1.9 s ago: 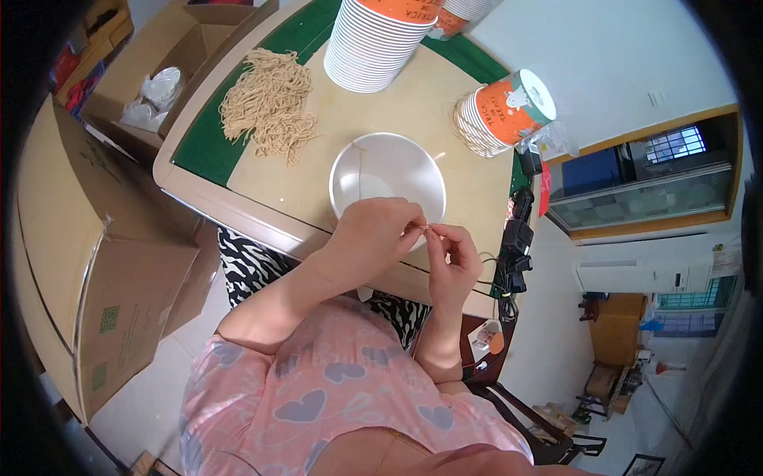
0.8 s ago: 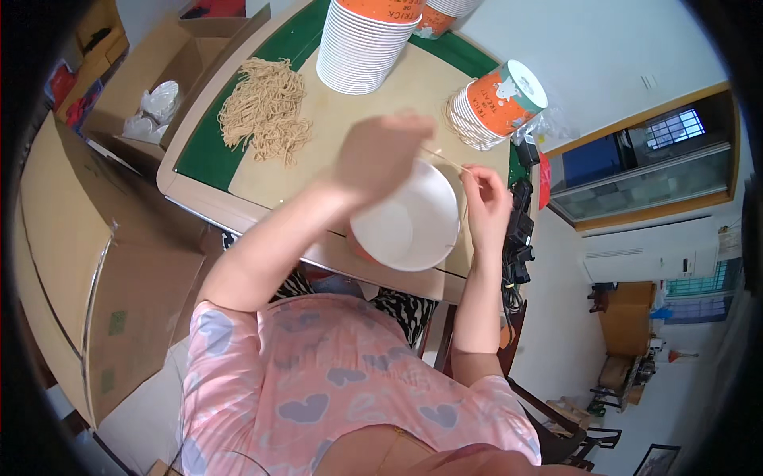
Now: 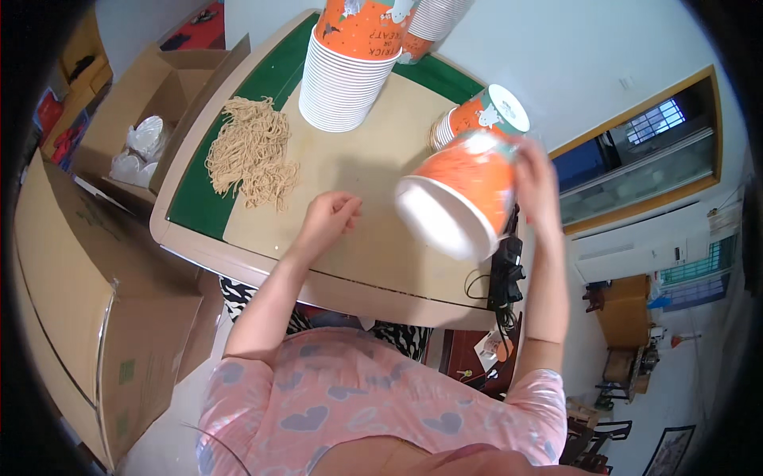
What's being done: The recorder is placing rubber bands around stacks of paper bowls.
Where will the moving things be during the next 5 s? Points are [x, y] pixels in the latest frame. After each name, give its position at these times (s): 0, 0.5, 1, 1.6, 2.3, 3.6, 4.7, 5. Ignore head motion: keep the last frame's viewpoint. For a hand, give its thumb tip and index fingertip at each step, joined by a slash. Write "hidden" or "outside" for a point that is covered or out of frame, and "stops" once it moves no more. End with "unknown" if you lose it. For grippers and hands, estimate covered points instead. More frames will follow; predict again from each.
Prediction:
orange paper bucket with twine handle: [460, 194] [521, 91] [490, 121] stops
orange paper bucket: [364, 26] [364, 26] [364, 26] [361, 11] outside [429, 228] [425, 224] [417, 219]
orange paper bucket: hidden hidden hidden hidden outside [345, 211] [345, 149] [347, 151]
left hand: [357, 204]/[357, 214] [348, 216]/[346, 214] [355, 364]/[346, 363] [371, 347]/[366, 342] [369, 343]/[364, 335] [336, 231]/[331, 252] [348, 187]/[352, 169] [271, 224]/[271, 219]
right hand: [515, 167]/[507, 145] [563, 102]/[562, 86] [523, 144]/[518, 120] [393, 7]/outside outside [454, 271]/[460, 275] [423, 266]/[433, 256] [423, 276]/[427, 267]

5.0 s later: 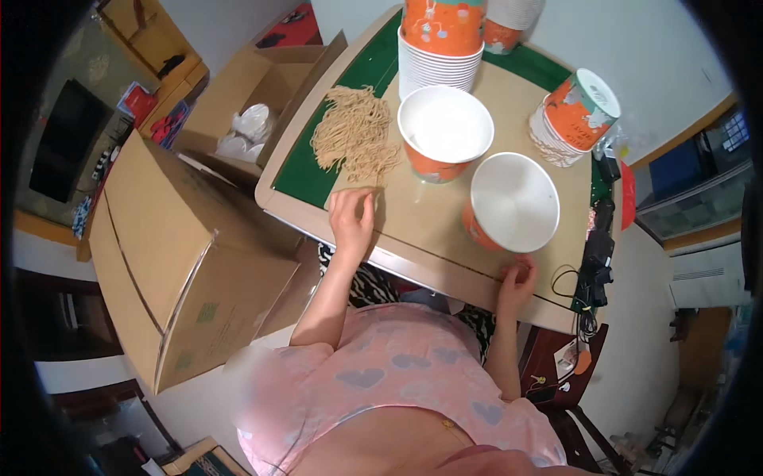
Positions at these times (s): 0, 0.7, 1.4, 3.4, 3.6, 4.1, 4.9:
left hand: [370, 196]/[369, 192] [360, 142]/[359, 142] [269, 178]/[270, 177] [294, 180]/[290, 183] [335, 172]/[330, 168] [326, 184]/[326, 176] [478, 279]/[478, 276]
right hand: [513, 264]/[518, 256] [504, 267]/[504, 258] [421, 243]/[414, 238] [422, 245]/[416, 242] [423, 245]/[417, 241] [413, 235]/[408, 227] [498, 278]/[492, 261]

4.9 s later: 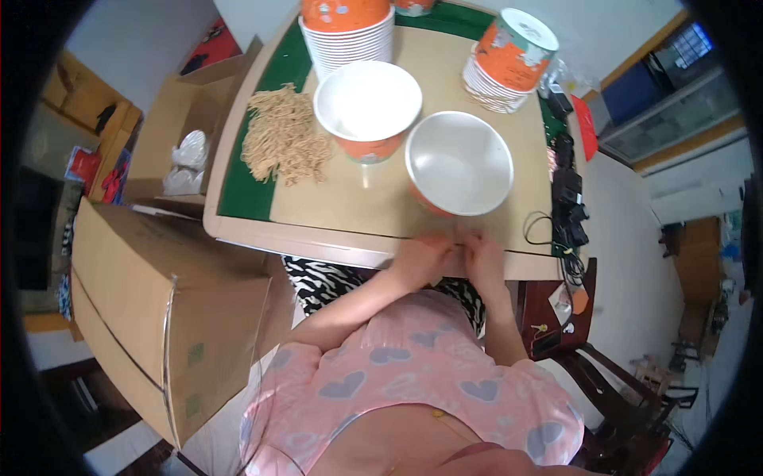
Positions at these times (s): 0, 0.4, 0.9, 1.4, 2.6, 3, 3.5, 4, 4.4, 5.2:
strand of tan twine: hidden hidden hidden hidden hidden hidden hidden [364, 219] [368, 224] [390, 233]
left hand: [447, 249]/[446, 246] [488, 231]/[483, 227] [482, 232]/[480, 226] [415, 232]/[419, 225] [416, 234]/[419, 227] [398, 225]/[395, 223] [314, 180]/[310, 182] [392, 255]/[390, 251] [390, 248]/[388, 244] [377, 227]/[376, 223]
right hand: [469, 244]/[458, 227] [509, 239]/[505, 224] [496, 252]/[493, 230] [494, 245]/[499, 220] [559, 162]/[560, 158] [561, 147]/[561, 149] [491, 219]/[496, 212] [394, 241]/[390, 240] [395, 238]/[393, 239] [394, 233]/[396, 230]

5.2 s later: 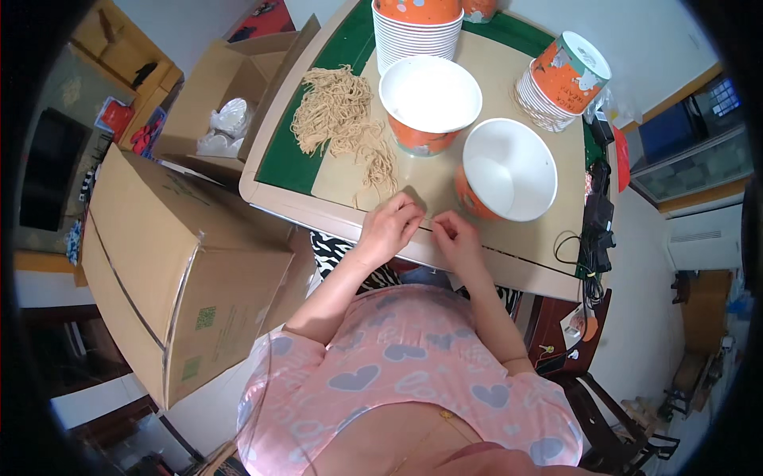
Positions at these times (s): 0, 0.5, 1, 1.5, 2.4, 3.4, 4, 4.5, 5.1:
strand of tan twine: [428, 227] [455, 214] [501, 249] [483, 244] [466, 247] [465, 250] [462, 247] [491, 211] [511, 216]
left hand: [417, 219]/[416, 215] [336, 148]/[335, 147] [443, 200]/[446, 194] [474, 245]/[477, 238] [464, 240]/[460, 260] [458, 251]/[457, 253] [455, 252]/[451, 251] [467, 190]/[479, 183] [506, 217]/[513, 208]
right hand: [432, 228]/[433, 225] [535, 270]/[537, 266] [542, 254]/[552, 248] [483, 248]/[484, 239] [473, 251]/[473, 247] [468, 255]/[472, 251] [468, 252]/[468, 247] [496, 239]/[500, 235] [511, 221]/[515, 220]

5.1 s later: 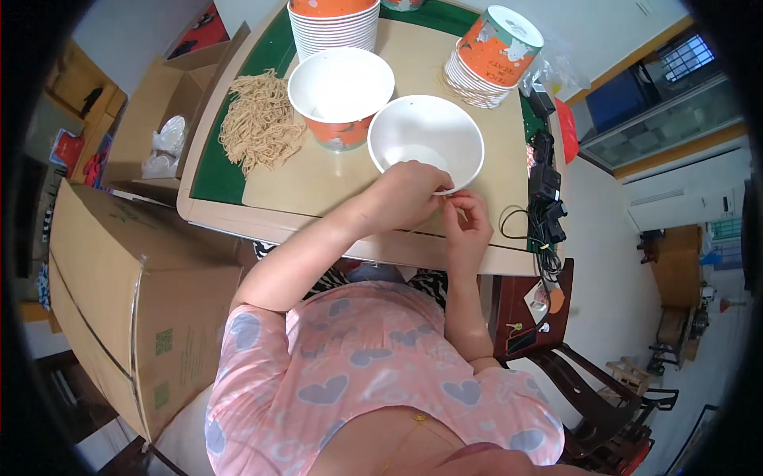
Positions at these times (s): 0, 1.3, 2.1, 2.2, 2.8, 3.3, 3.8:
strand of tan twine: [444, 198] [444, 207] [453, 191] [454, 190] [403, 203] [398, 194] [394, 199]
left hand: [437, 199]/[445, 189] [438, 199]/[441, 198] [446, 186]/[447, 167] [447, 188]/[449, 159] [451, 180]/[446, 187] [458, 170]/[447, 185] [457, 183]/[435, 184]
right hand: [445, 203]/[449, 201] [448, 206]/[450, 206] [450, 192]/[467, 162] [452, 190]/[467, 161] [461, 183]/[462, 178] [452, 204]/[452, 196] [438, 194]/[440, 186]

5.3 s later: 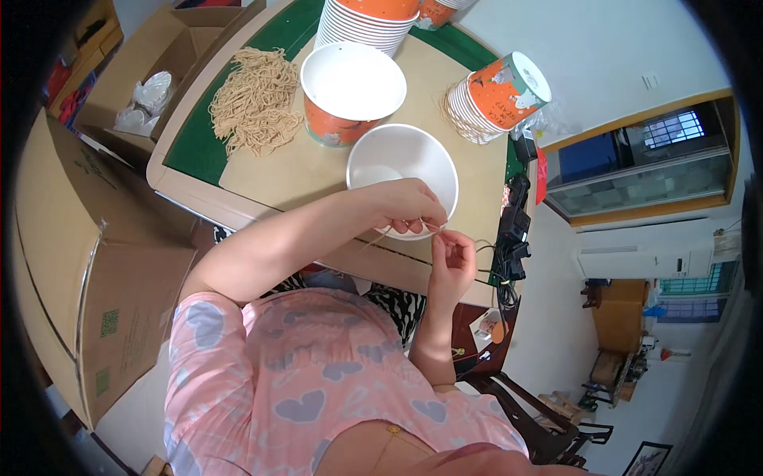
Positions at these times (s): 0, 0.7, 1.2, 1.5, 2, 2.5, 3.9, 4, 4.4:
strand of tan twine: [385, 233] [384, 238] [438, 236] [442, 230] [371, 232] [371, 230] [438, 240] stops
left hand: [441, 223]/[438, 225] [441, 235]/[435, 234] [431, 234]/[429, 229] [430, 227]/[427, 224] [442, 225]/[425, 237] [430, 234]/[420, 236] [431, 245]/[424, 239] stops
right hand: [434, 239]/[445, 232] [445, 234]/[447, 233] [446, 232]/[448, 233] [445, 233]/[449, 232] [433, 238]/[440, 235] [424, 246]/[431, 244] [437, 242]/[458, 221] stops

